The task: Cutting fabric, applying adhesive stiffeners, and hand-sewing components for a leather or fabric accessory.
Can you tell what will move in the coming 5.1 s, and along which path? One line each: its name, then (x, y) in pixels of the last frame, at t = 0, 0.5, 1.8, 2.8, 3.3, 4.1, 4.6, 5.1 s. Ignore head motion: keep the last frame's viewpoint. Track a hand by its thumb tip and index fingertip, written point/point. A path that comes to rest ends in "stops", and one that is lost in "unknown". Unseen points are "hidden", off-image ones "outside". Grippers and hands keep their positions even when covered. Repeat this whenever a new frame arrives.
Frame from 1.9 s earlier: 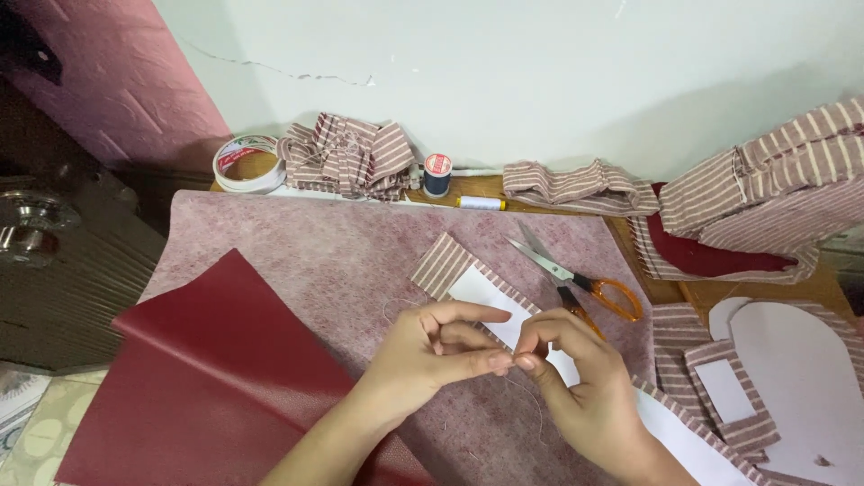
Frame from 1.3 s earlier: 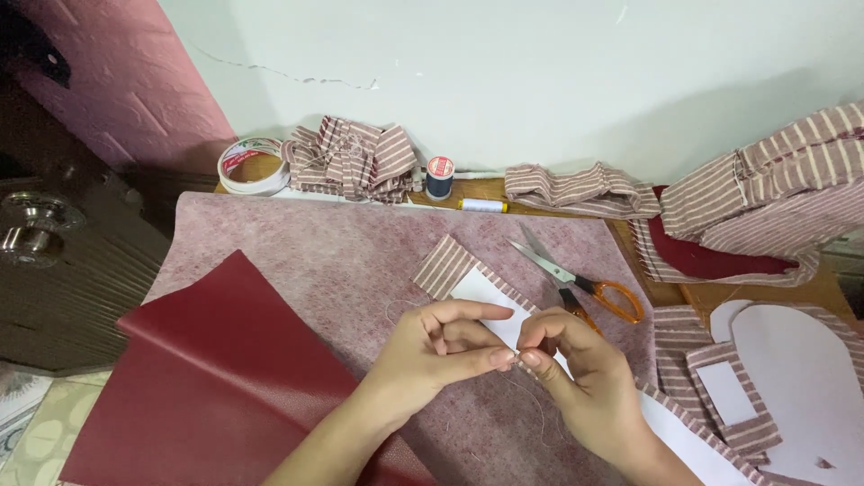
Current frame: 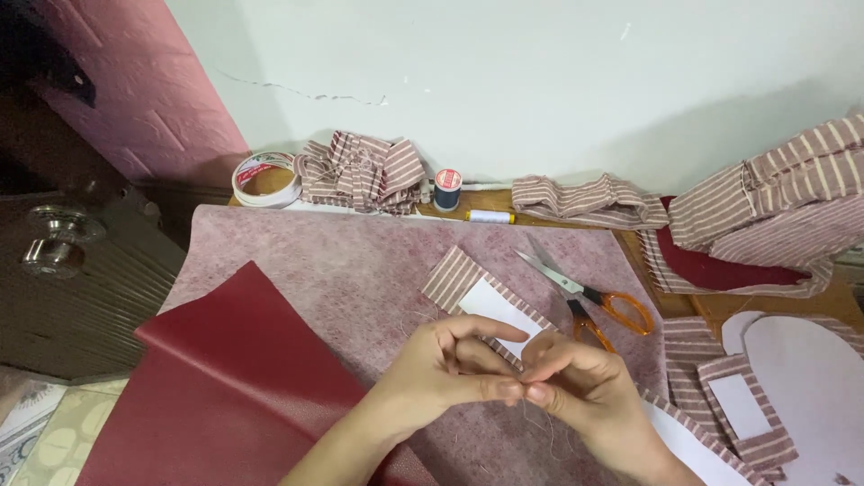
sewing needle: (521, 382) (519, 373) (516, 359) (494, 342) (440, 326) (362, 303) stops
thin white thread: (540, 418) (542, 406) (524, 366) (503, 353) (476, 343) (431, 325) (430, 324) (423, 318)
left hand: (518, 394)/(529, 343) (507, 349)/(532, 342) (507, 361)/(514, 358) (488, 352)/(487, 338) (364, 291)/(350, 275) (535, 384)/(539, 379) (526, 368)/(526, 366) (522, 369)/(518, 369)
right hand: (528, 390)/(528, 386) (540, 364)/(535, 362) unknown

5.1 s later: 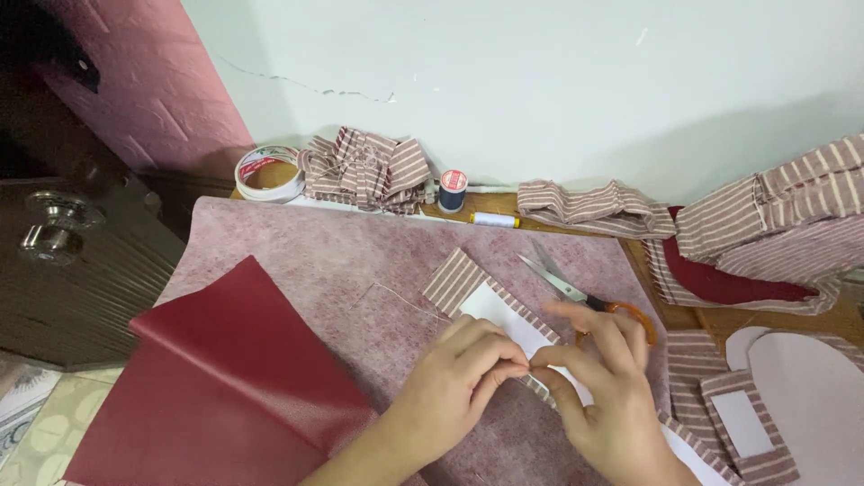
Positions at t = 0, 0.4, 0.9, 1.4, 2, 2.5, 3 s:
thin white thread: (425, 311) (425, 309) (418, 305) (424, 305) (425, 304) (423, 303) (523, 347)
left hand: (523, 365)/(520, 365) (542, 383)/(527, 381) (522, 361)/(517, 361) (532, 370)/(526, 368) (531, 364)/(523, 359) (525, 360)/(521, 357) (503, 337)/(495, 333)
right hand: (538, 367)/(535, 366) (542, 372)/(534, 371) (532, 365)/(536, 361) (537, 374)/(553, 385) (538, 373)/(548, 379) (530, 382)/(553, 375) (559, 360)/(587, 364)

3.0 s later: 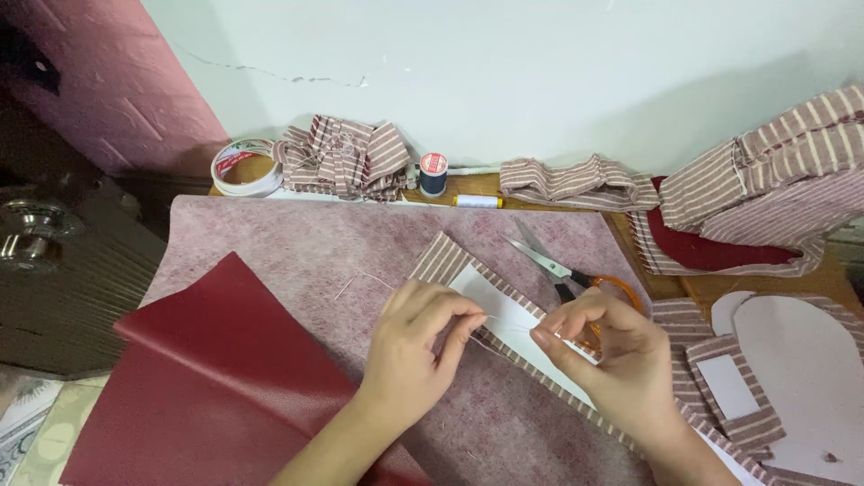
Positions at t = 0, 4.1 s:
striped fabric strip with white stiffener: (547, 354) outside
thin white thread: (502, 328) outside
left hand: (481, 319)/(474, 316) (160, 56)/(304, 76)
right hand: (539, 338)/(566, 340) (852, 55)/outside

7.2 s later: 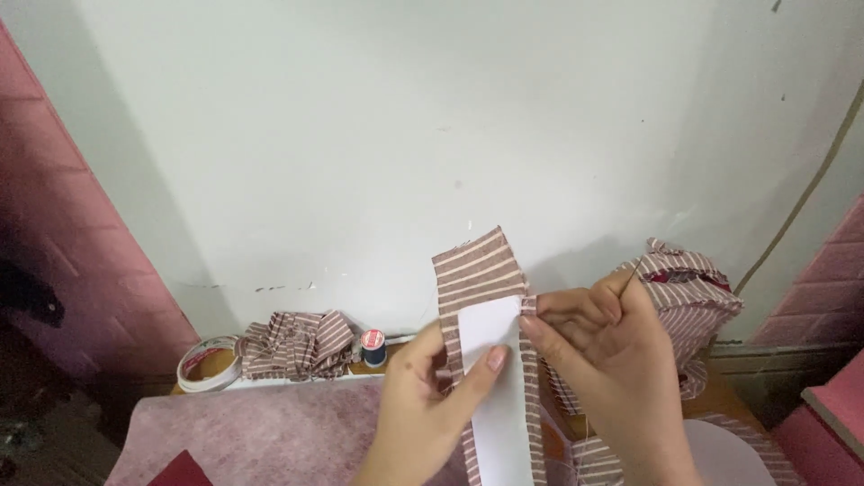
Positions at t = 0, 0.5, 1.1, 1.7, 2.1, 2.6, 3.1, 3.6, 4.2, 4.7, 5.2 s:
striped fabric strip with white stiffener: (497, 392) (488, 425) (492, 443) (492, 450) (486, 450) (480, 437) (461, 426) (412, 416) (396, 413) (426, 425) (473, 422)
orange-handled scissors: (482, 423) (482, 423) (482, 423) (482, 423) (482, 423) (482, 423) (482, 423) (482, 423) (495, 430) (621, 278) (617, 258)
sewing needle: (629, 278) (664, 299) (631, 295) (623, 304) (614, 305) (619, 304) hidden hidden hidden outside outside
left hand: (505, 357)/(507, 322) (493, 359)/(497, 330) (505, 375)/(509, 349) (514, 428)/(515, 378) (504, 410)/(517, 376) (508, 404)/(510, 345) (452, 343)/(453, 314) (389, 296)/(350, 336) (388, 307)/(398, 305) (441, 341)/(451, 313) (522, 410)/(535, 374)
right hand: (531, 340)/(591, 326) (538, 359)/(620, 343) (530, 369)/(608, 344) (532, 379)/(606, 356) (540, 387)/(605, 367) (526, 391)/(606, 362) (686, 299)/(707, 351) (643, 473)/(672, 454) (528, 461)/(531, 424) (570, 334)/(581, 343) (541, 334)/(609, 320)

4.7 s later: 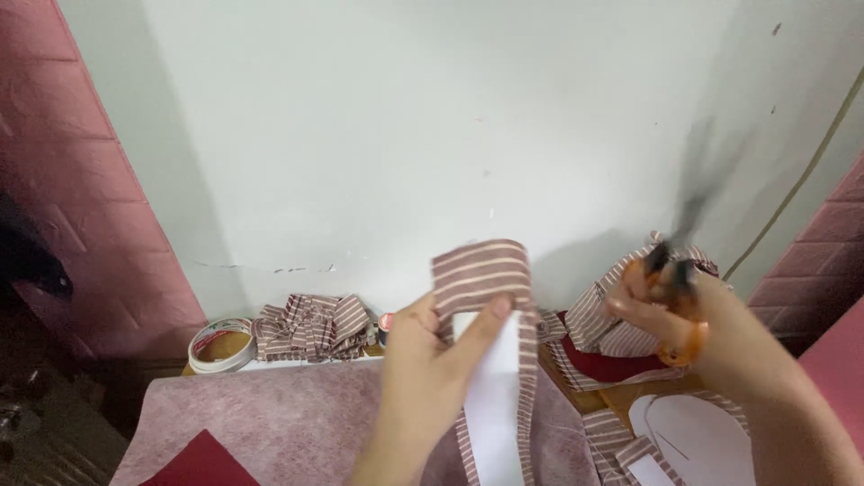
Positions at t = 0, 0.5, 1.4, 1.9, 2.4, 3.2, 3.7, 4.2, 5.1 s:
striped fabric strip with white stiffener: (493, 385) (546, 377) (595, 410) (603, 408) (604, 415) (607, 416) (609, 424) (524, 432) (521, 436)
orange-handled scissors: (678, 250) (715, 222) (754, 438) (759, 433) (732, 429) (704, 406) (680, 375) (570, 365) (505, 363)
striped fabric offcut: hidden hidden hidden hidden hidden (634, 345) hidden hidden (517, 391)
left hand: (507, 308)/(510, 285) (605, 360)/(595, 337) (660, 416)/(659, 401) (668, 406)/(680, 384) (667, 416)/(672, 386) (677, 424)/(679, 384) (673, 440)/(672, 432) (544, 372)/(549, 355) (515, 384)/(513, 371)
right hand: (605, 309)/(613, 317) (594, 303)/(659, 289) outside (772, 467)/outside (778, 485)/outside (741, 472)/outside (729, 430)/(707, 464) (559, 387)/(580, 393) (538, 399)/(530, 400)

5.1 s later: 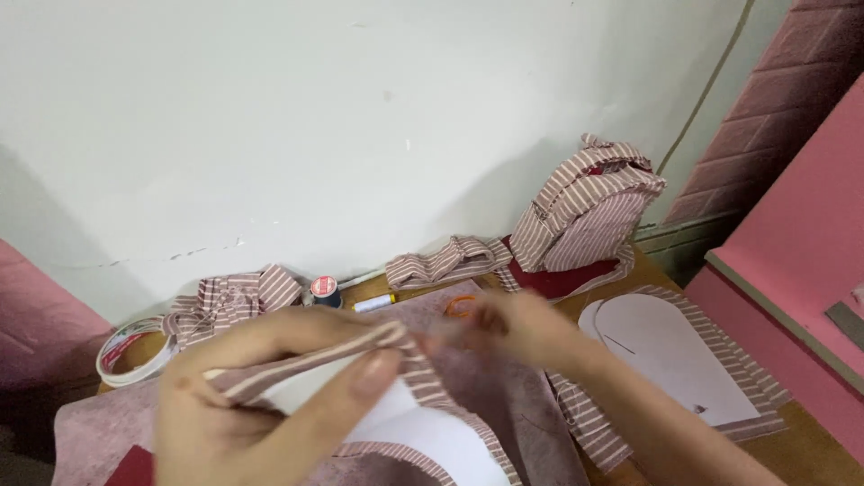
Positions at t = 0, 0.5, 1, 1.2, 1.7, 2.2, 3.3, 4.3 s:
striped fabric strip with white stiffener: (405, 425) (399, 409) (394, 395) (338, 364) (417, 324) (440, 310) (431, 321) (416, 330)
striped fabric offcut: (459, 335) (379, 304) (277, 289) stops
left hand: (393, 363)/(392, 346) outside/(361, 482) (397, 347)/(411, 318) (364, 289)/(349, 265) (445, 300)/(434, 273) (492, 295)/(492, 267) (493, 304)/(488, 290) (486, 296)/(485, 274)
right hand: (482, 337)/(474, 341) (393, 298)/(386, 293) (295, 268)/(303, 246) (377, 251)/(346, 249) (469, 305)/(469, 261) (496, 287)/(495, 266) (515, 290)/(508, 275) (493, 304)/(501, 299)

